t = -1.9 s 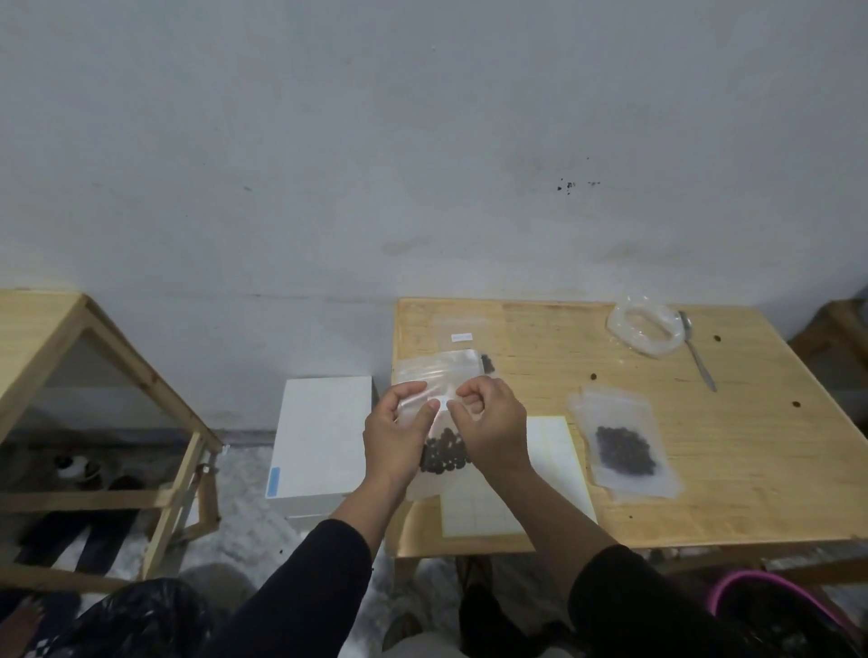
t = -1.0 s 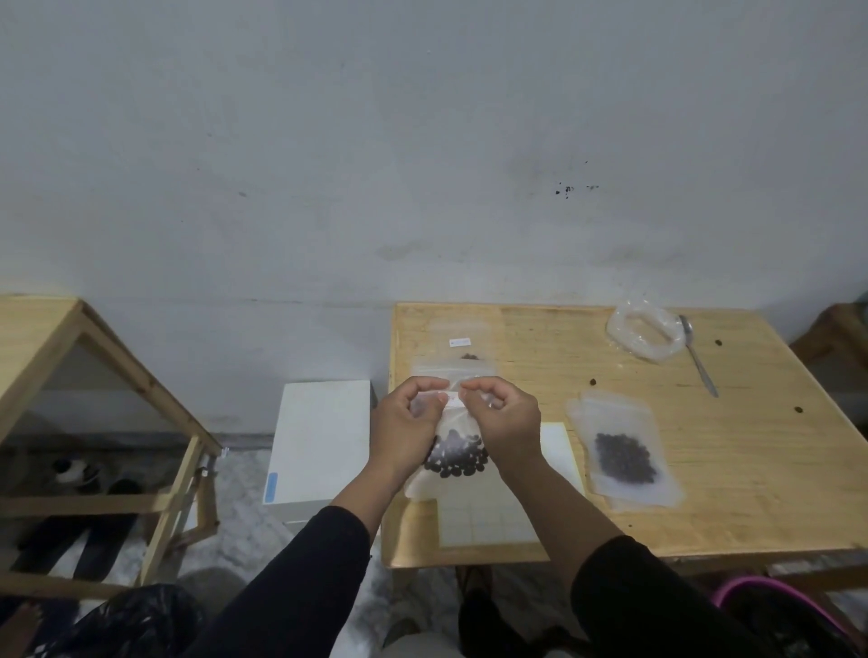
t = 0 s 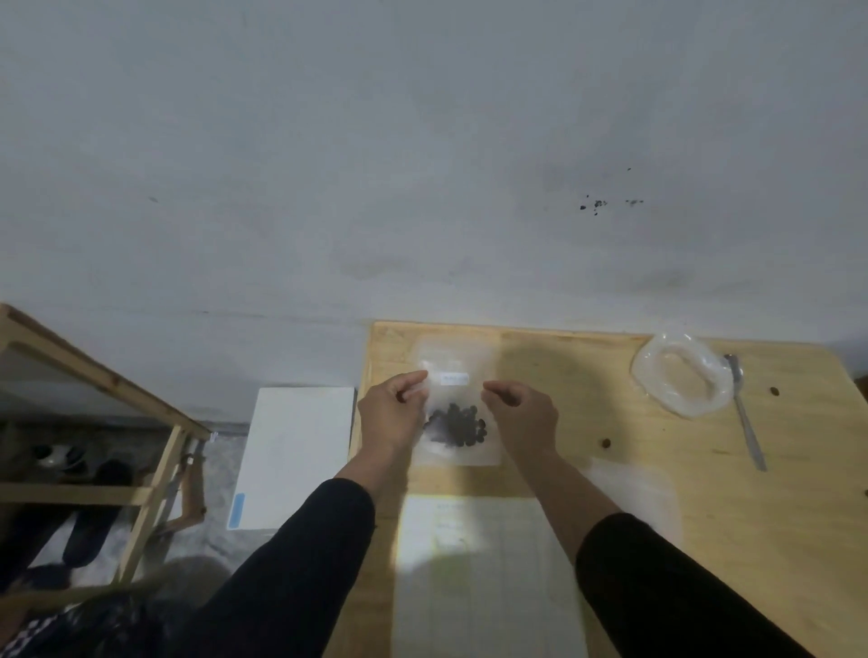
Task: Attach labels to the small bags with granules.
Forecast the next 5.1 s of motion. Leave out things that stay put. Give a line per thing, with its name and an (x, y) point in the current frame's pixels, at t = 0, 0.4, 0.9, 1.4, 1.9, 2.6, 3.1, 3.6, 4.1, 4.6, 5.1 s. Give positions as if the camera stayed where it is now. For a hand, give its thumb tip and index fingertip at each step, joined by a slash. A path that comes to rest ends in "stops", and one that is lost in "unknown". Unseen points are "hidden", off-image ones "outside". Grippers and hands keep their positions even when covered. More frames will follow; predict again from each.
small zip bag of dark granules: (637, 499) (637, 499) (637, 499) (597, 510) (598, 487) (390, 461) (369, 495) (392, 487) (403, 479) (402, 491) (411, 506)
small white label: hidden hidden hidden hidden hidden hidden hidden (410, 488) (391, 482) (388, 479) (406, 480)
left hand: (418, 390)/(421, 373) (417, 392)/(419, 375) (492, 415)/(492, 387) (609, 542)/(594, 499) (604, 497)/(604, 474) (363, 479)/(360, 459) (333, 512)/(333, 491) (351, 506)/(360, 474) (372, 498)/(374, 478) (383, 476)/(376, 463) (399, 476)/(402, 474)
right hand: (487, 390)/(486, 381) (483, 397)/(481, 390) (532, 444)/(541, 410) (668, 555)/(677, 538) (678, 521)/(678, 499) (488, 521)/(489, 502) (460, 548)/(462, 544) (424, 494)/(423, 498) (405, 479)/(407, 479) (395, 482)/(424, 435) (416, 480)/(419, 476)

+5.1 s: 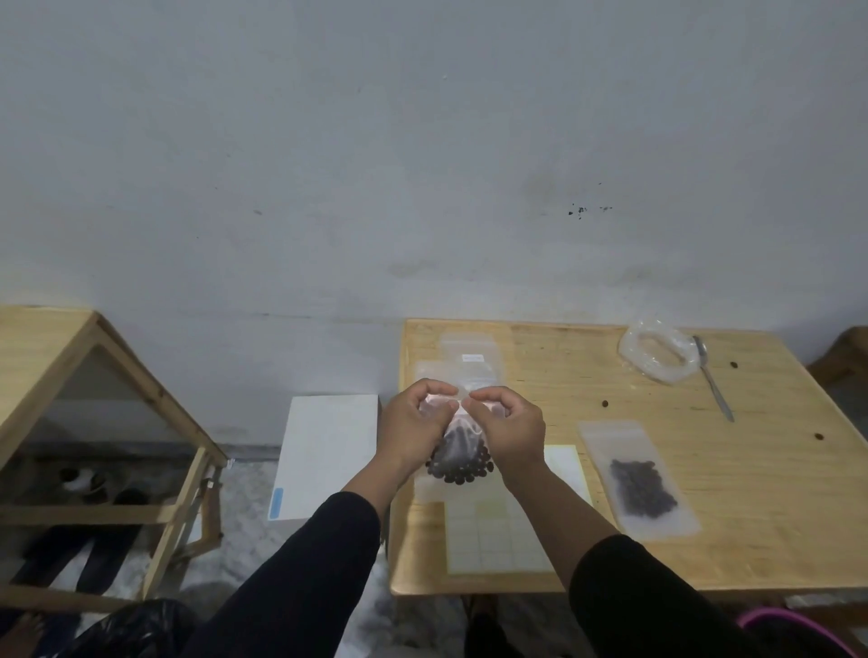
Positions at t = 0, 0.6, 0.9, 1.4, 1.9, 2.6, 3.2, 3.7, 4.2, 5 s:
small zip bag of dark granules: (457, 437) (468, 416) (483, 385) (480, 368) stops
small zip bag of dark granules: (639, 479) (639, 479) (639, 479) (639, 479) (639, 479) (640, 467) (552, 412) (412, 446) (415, 466) (446, 432)
small white label: (457, 403) (466, 389) (481, 366) (475, 354) stops
left hand: (454, 397)/(457, 393) (450, 380)/(458, 371) (462, 378)/(462, 365) (454, 360)/(450, 351) (543, 378)/(537, 359) (617, 471)/(612, 455) (531, 397)/(536, 387) (389, 439)/(396, 423) (392, 458)/(405, 437) (422, 414)/(440, 397)
right hand: (466, 400)/(468, 396) (489, 404)/(488, 393) (503, 374)/(503, 367) (506, 361)/(504, 356) (575, 390)/(572, 374) (661, 478)/(665, 467) (576, 412)/(573, 397) (508, 467)/(509, 460) (497, 465)/(495, 465) (469, 398)/(467, 400)

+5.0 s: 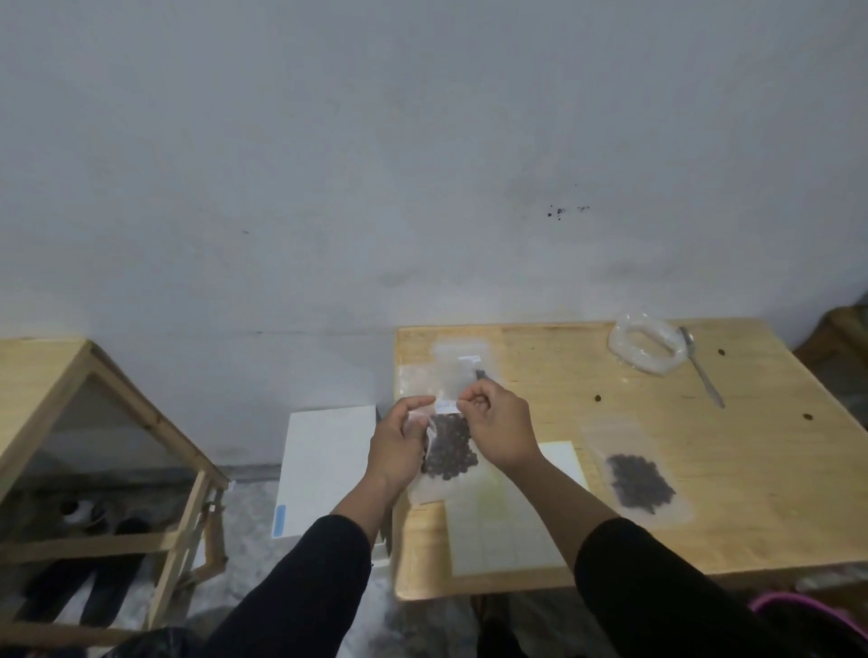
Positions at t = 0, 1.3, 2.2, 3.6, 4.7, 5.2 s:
small zip bag of dark granules: (442, 434) (462, 424) (470, 400) (473, 363) stops
small zip bag of dark granules: (636, 473) (636, 473) (636, 473) (636, 473) (557, 421) (408, 445)
small white label: (448, 406) (456, 393) (465, 375) (470, 358) stops
left hand: (418, 419)/(435, 400) (451, 391)/(456, 380) (447, 369)/(456, 361) (556, 396)/(552, 378) (540, 405)/(542, 387) (390, 430)/(388, 408)
right hand: (462, 399)/(460, 401) (461, 394)/(465, 379) (483, 383)/(480, 378) (610, 403)/(617, 393) (575, 420)/(570, 403) (500, 456)/(501, 440)

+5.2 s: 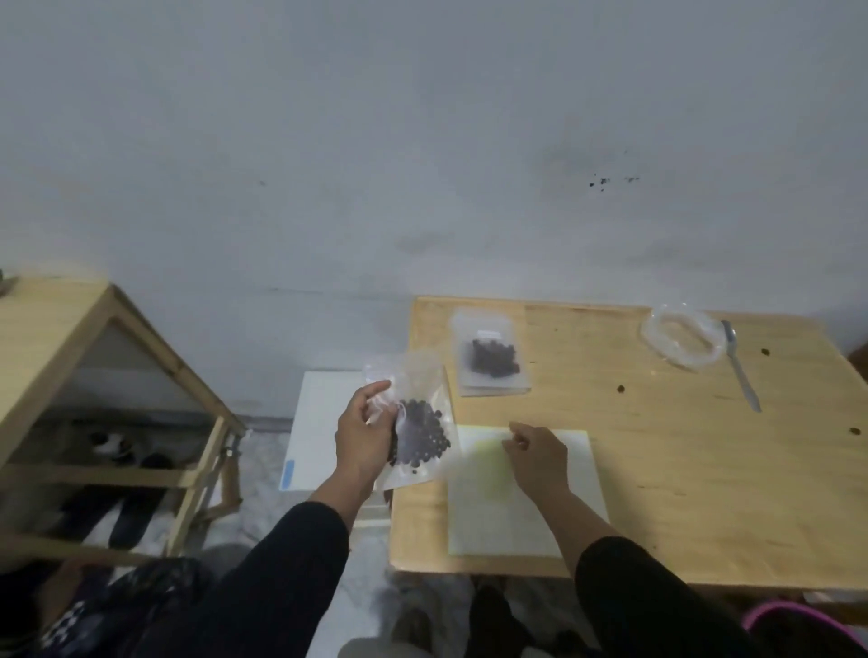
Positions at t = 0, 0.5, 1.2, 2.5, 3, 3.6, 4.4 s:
small zip bag of dark granules: (414, 421) (417, 438) (431, 414) (463, 411) (467, 409) (494, 373) (493, 351)
small white label: hidden hidden (470, 379) (461, 372) (468, 373) (495, 342) (489, 323)
left hand: (397, 402)/(397, 380) (399, 421)/(399, 399) (414, 395)/(419, 369) (459, 368)/(461, 355) (451, 364)/(464, 353) (467, 358)/(468, 341) (462, 336)/(459, 326)
right hand: (510, 439)/(512, 423) (498, 434)/(501, 428) (483, 380)/(483, 380) (463, 372)/(462, 365) (484, 365)/(479, 362) (521, 362)/(524, 351) (515, 332)/(512, 326)

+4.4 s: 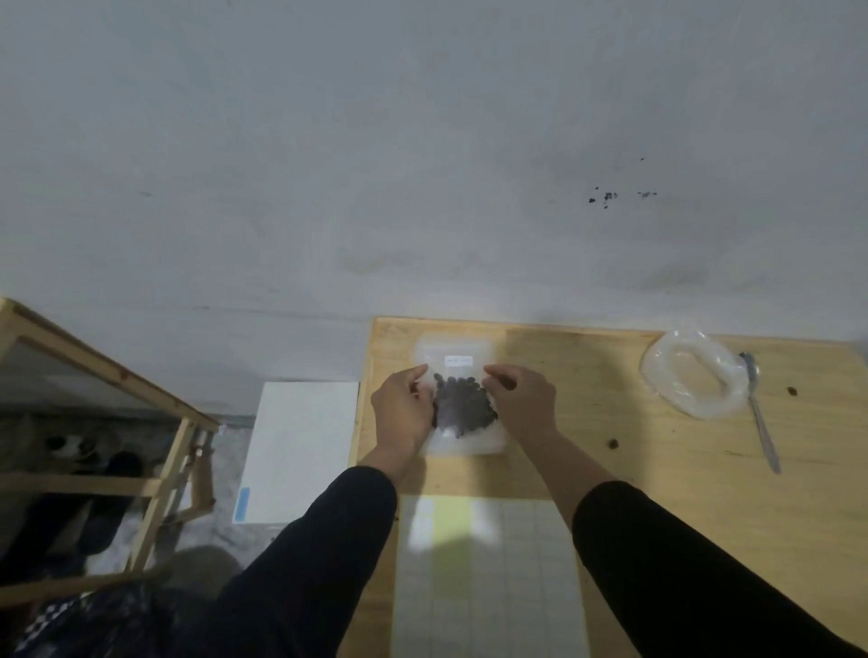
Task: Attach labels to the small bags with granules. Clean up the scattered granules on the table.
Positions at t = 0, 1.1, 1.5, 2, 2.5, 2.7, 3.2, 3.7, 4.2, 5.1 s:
left hand: (422, 383)/(421, 366) (439, 388)/(430, 349) (506, 411)/(504, 362) (593, 450)/(584, 416) (593, 435)/(580, 395) (597, 438)/(584, 398) (760, 508)/(740, 469) (794, 494)/(773, 447) (772, 472)/(757, 426) (751, 473)/(743, 432)
right hand: (488, 377)/(486, 366) (499, 412)/(514, 391) (571, 432)/(584, 393) (625, 455)/(621, 446) (619, 448)/(618, 454) (630, 450)/(628, 457) (853, 515)/(853, 511) outside outside/(864, 468) (798, 397)/(793, 391)

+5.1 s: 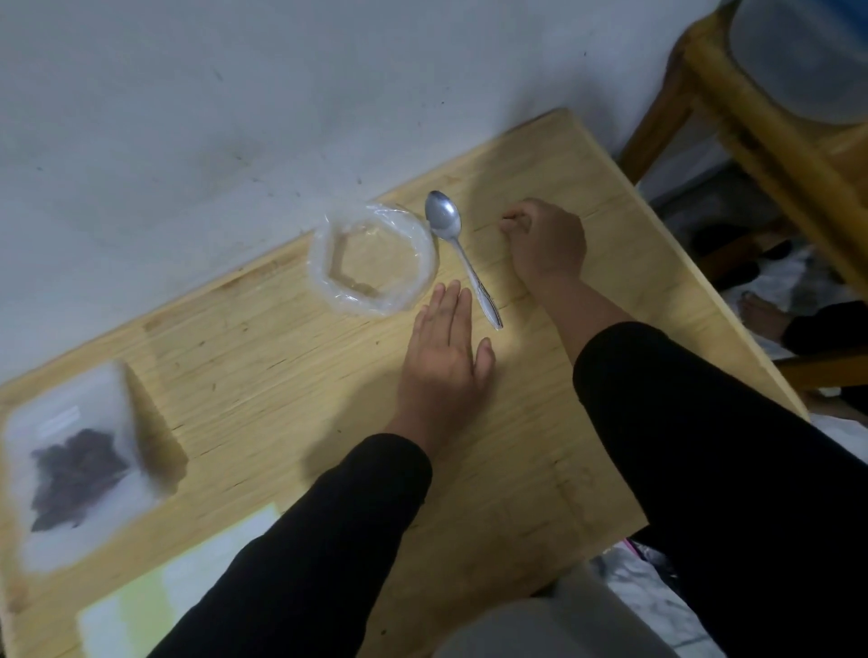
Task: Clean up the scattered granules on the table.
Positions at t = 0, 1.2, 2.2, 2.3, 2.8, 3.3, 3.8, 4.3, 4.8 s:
empty rolled-down clear plastic bag: (373, 258) (373, 258) (373, 258) (373, 258) (373, 258) (373, 258) (370, 255) (387, 266) (699, 371)
left hand: (478, 342)/(460, 297) (695, 460)/(717, 409) (725, 421)/(732, 346) (679, 399)/(680, 326) (355, 405)/(345, 369) (361, 384)/(337, 337) (359, 389)/(339, 342) (375, 395)/(359, 343) (566, 475)/(560, 414)
right hand: (507, 218)/(507, 209) outside/(861, 554) (847, 474)/outside (832, 455)/outside (476, 367)/(507, 311) (394, 324)/(413, 268) (398, 304)/(409, 298) (421, 305)/(434, 297) (739, 448)/(749, 437)

